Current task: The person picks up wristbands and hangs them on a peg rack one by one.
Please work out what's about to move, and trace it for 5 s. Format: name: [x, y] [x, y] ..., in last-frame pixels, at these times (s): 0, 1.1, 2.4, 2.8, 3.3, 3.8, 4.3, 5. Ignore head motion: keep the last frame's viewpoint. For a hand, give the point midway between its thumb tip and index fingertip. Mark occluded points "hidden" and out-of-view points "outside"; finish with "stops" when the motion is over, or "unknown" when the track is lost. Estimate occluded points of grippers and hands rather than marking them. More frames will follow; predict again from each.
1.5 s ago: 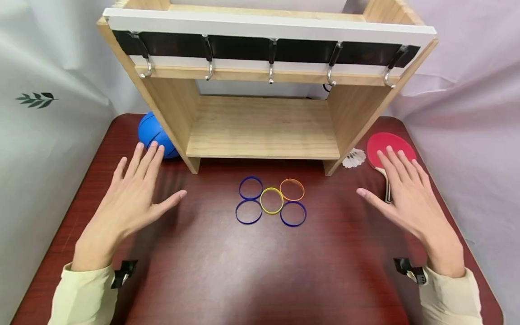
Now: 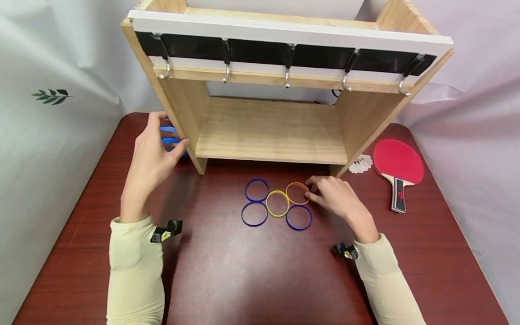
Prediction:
orange wristband: [298, 193] [303, 190] [303, 189] [274, 183] [188, 139] [173, 91] stops
right hand: [304, 191] [305, 185] [303, 188] [278, 182] [204, 132] [194, 93] [195, 93] [210, 98]

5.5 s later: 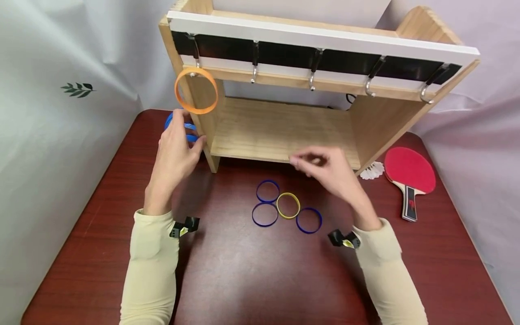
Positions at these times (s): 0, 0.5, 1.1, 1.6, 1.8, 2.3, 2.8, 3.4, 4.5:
blue wristband: [309, 220] [310, 220] [317, 218] [317, 199] [315, 200] [315, 203] [318, 203] [270, 186] [252, 93]
right hand: [288, 160] [310, 214] [320, 208] [319, 197] [317, 198] [318, 201] [321, 203] [282, 183] [273, 101]

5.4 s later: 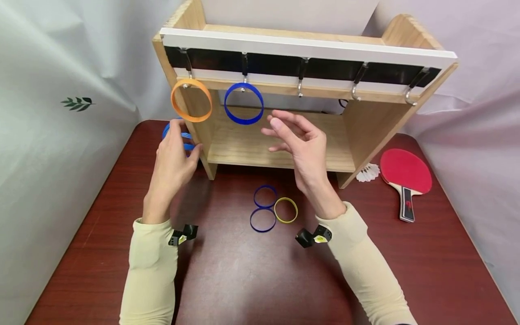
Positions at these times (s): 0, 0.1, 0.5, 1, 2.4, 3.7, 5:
yellow wristband: [285, 210] [285, 210] [285, 210] [285, 210] [300, 199] [290, 153] [298, 104]
right hand: [272, 117] [275, 123] [291, 173] [295, 203] [300, 197] [307, 152] [316, 110]

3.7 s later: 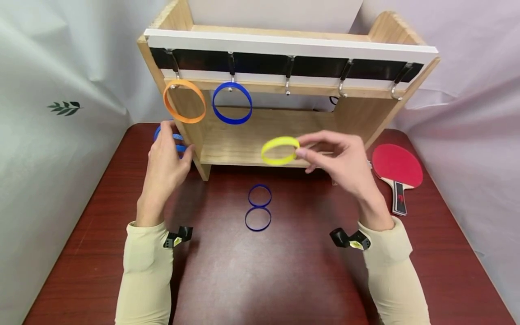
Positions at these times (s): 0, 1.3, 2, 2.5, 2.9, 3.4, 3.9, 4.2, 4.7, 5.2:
yellow wristband: [280, 151] [287, 102] [283, 104] stops
blue wristband: [260, 196] [260, 196] [260, 196] [260, 196] [259, 196] [276, 194] [295, 195] [296, 199] [294, 201] [291, 182]
right hand: [297, 149] [305, 108] [304, 119] [276, 181] [266, 192] [283, 189] [296, 192] [297, 198] [296, 201] [305, 178]

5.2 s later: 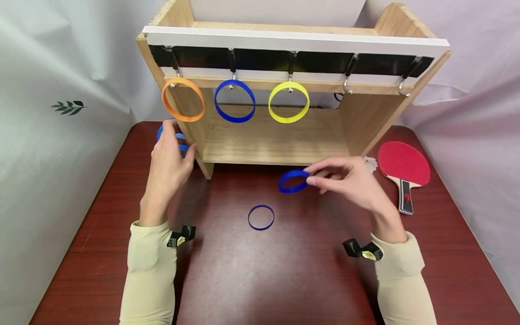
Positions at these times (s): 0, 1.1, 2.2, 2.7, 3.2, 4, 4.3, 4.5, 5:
blue wristband: [294, 181] [345, 102] [340, 104] stops
blue wristband: [261, 218] [261, 218] [261, 218] [261, 218] [261, 217] [285, 197] [291, 192] [292, 194] [292, 197]
right hand: [309, 177] [361, 111] [319, 140] [266, 202] [266, 211] [283, 192] [290, 191] [292, 193] [294, 196]

